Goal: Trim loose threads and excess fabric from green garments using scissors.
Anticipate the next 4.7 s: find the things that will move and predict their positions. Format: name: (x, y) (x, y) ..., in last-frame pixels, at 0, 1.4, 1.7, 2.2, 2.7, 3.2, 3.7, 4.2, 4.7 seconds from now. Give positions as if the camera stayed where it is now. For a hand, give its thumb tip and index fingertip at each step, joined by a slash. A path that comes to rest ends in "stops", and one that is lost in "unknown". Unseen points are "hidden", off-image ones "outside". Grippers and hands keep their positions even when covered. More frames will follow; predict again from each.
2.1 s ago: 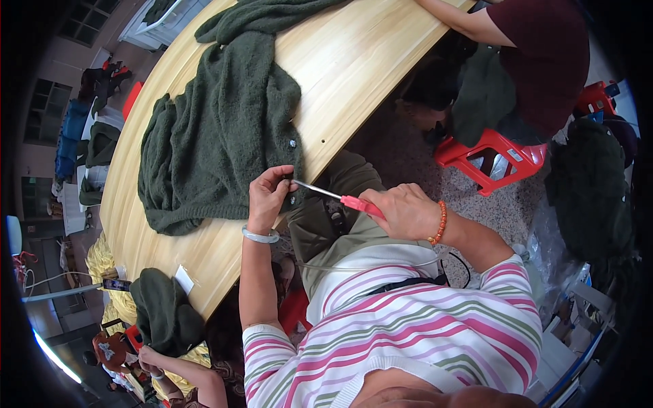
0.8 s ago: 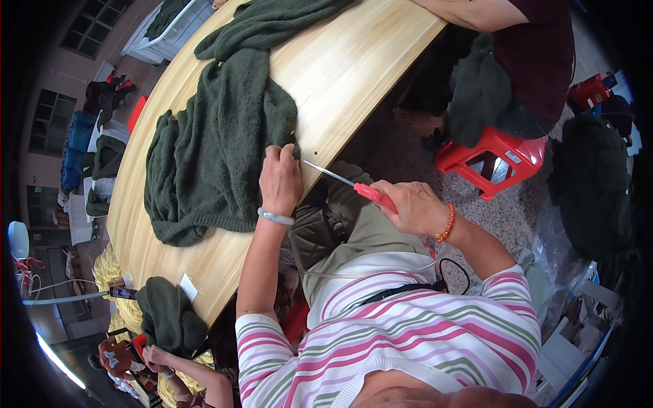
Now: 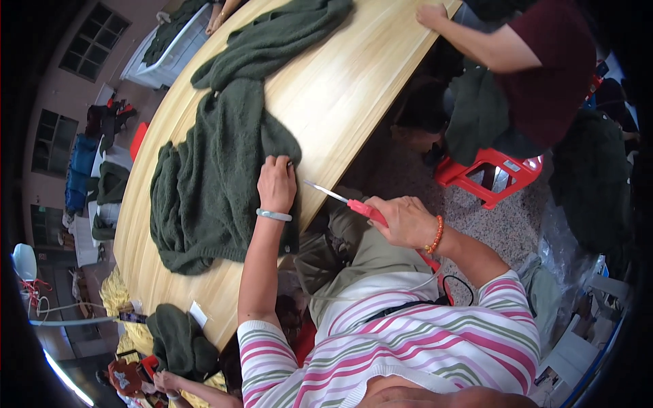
red-handled trimming tool: (354, 205) (354, 238) (348, 242) (360, 217) (384, 189) (418, 169) (371, 183) (368, 185) (361, 192)
dark green buttoned cardigan: (222, 178) (229, 194) (223, 191) (226, 190) (233, 166) (311, 117) (470, 104) stops
dark green buttoned cardigan: (270, 41) (270, 41) (270, 41) (270, 41) (270, 41) (270, 41) (277, 35) (239, 81) (206, 174)
left hand: (290, 166)/(285, 161) (295, 225)/(290, 217) (290, 220)/(287, 214) (253, 238)/(218, 223) (270, 168)/(258, 155) (297, 52)/(292, 37) (237, 94)/(237, 83) (201, 186)/(203, 178) (180, 246)/(180, 243)
right hand: (372, 223)/(372, 207) (375, 249)/(369, 235) (371, 253)/(367, 240) (378, 236)/(376, 220) (392, 212)/(394, 196) (416, 189)/(414, 174) (375, 200)/(372, 182) (376, 204)/(369, 183) (370, 216)/(365, 195)

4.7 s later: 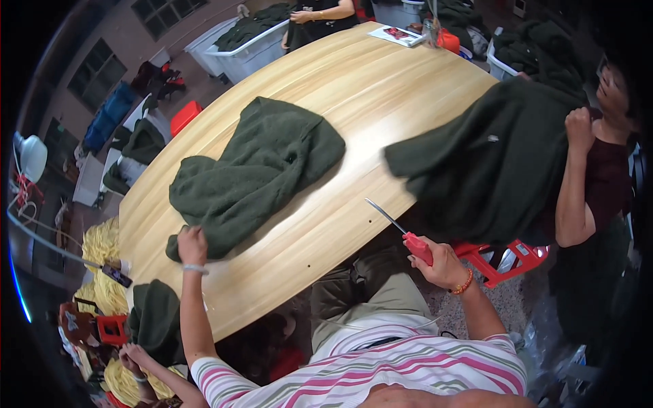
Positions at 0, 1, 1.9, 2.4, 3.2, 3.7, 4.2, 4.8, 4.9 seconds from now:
red-handled trimming tool: (409, 238) (395, 246) (428, 239) (410, 239) (383, 256) (384, 263) (390, 252) (386, 244) (385, 244)
dark green buttoned cardigan: (255, 173) (258, 210) (261, 207) (258, 211) (254, 213) stops
left hand: (203, 230)/(203, 227) (277, 234)/(278, 220) (346, 217)/(345, 198) (341, 221)/(339, 208) (331, 230)/(330, 223) (338, 233)/(338, 227) (342, 233)/(342, 226) (340, 213)/(336, 209) (341, 213)/(338, 209)
right hand: (412, 260)/(411, 241) (405, 265)/(401, 247) (429, 260)/(431, 243) (417, 259)/(417, 243) (399, 271)/(397, 258) (402, 279)/(397, 265) (405, 270)/(402, 254) (400, 261)/(402, 250) (400, 262)/(402, 250)

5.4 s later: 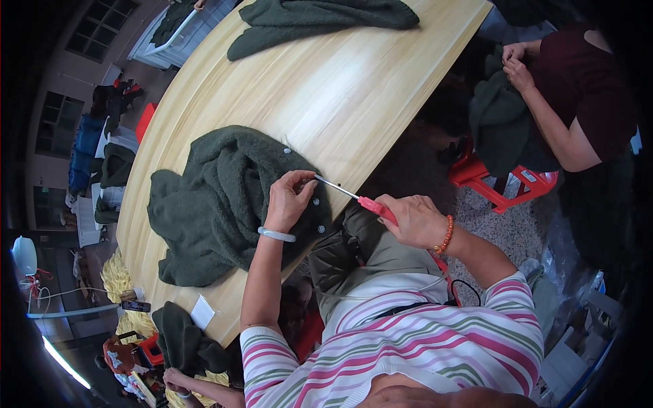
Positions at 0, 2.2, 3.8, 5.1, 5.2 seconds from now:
red-handled trimming tool: (365, 202) (405, 203) (404, 192) (337, 163) (353, 162)
dark green buttoned cardigan: (231, 204) (220, 227) (254, 183) (262, 171) (260, 169)
left hand: (311, 182)/(310, 177) (320, 211)/(306, 187) (271, 194)/(259, 177) (226, 176)/(211, 162) (241, 186)/(227, 173)
right hand: (383, 219)/(383, 206) (417, 224)/(411, 205) (412, 214)/(408, 194) (348, 188)/(343, 170) (363, 187)/(356, 167)

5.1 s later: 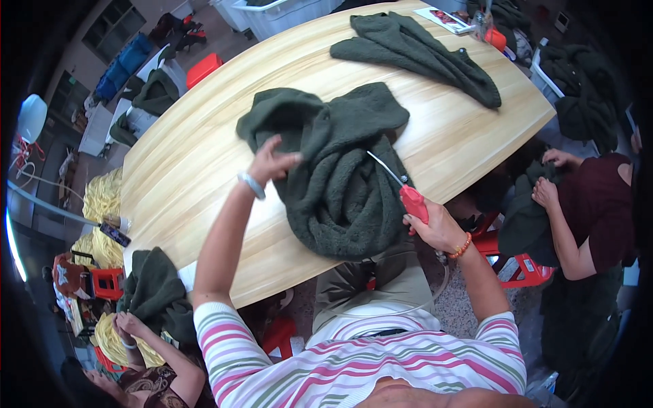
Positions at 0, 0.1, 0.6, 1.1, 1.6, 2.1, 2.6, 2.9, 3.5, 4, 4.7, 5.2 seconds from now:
red-handled trimming tool: (406, 192) (418, 197) (439, 203) (424, 222) (429, 224) (411, 233) (392, 229) (378, 222) (370, 214) (352, 206) (346, 199) (332, 196)
dark green buttoned cardigan: (329, 168) (326, 165) (339, 169) (339, 165) (314, 132) (314, 139) (313, 138) (310, 139) stops
left hand: (297, 156)/(280, 136) (304, 172)/(290, 154) (362, 207)/(361, 193) (338, 200)/(333, 188) (314, 160)/(312, 156) (325, 183)/(320, 179) (304, 168)/(309, 168) (313, 173)/(318, 174) (303, 172)/(310, 174) (286, 157)/(293, 157) (282, 163)/(291, 162) (275, 155)/(280, 154)
right hand: (408, 216)/(407, 200) (420, 221)/(418, 202) (436, 228)/(437, 213) (423, 246)/(427, 228) (431, 248)/(432, 230) (414, 256)/(414, 233) (400, 250)/(398, 228) (389, 243)/(390, 225) (380, 237)/(381, 218) (365, 228)/(368, 210) (356, 222)/(360, 204) (346, 218)/(349, 201)

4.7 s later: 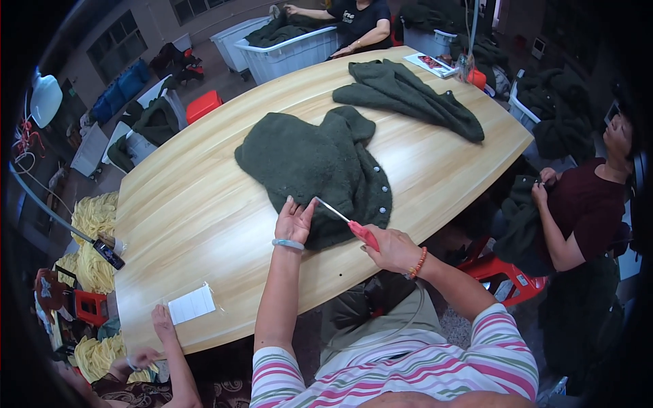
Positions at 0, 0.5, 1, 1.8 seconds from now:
red-handled trimming tool: (354, 226) (342, 224) (329, 218) (323, 218)
left hand: (289, 196)/(298, 195) (282, 189)/(286, 188) (289, 196)/(291, 194) (287, 195)/(288, 188)
right hand: (364, 247)/(367, 231) (356, 243)/(357, 228) (344, 236)/(348, 226) (340, 237)/(343, 227)

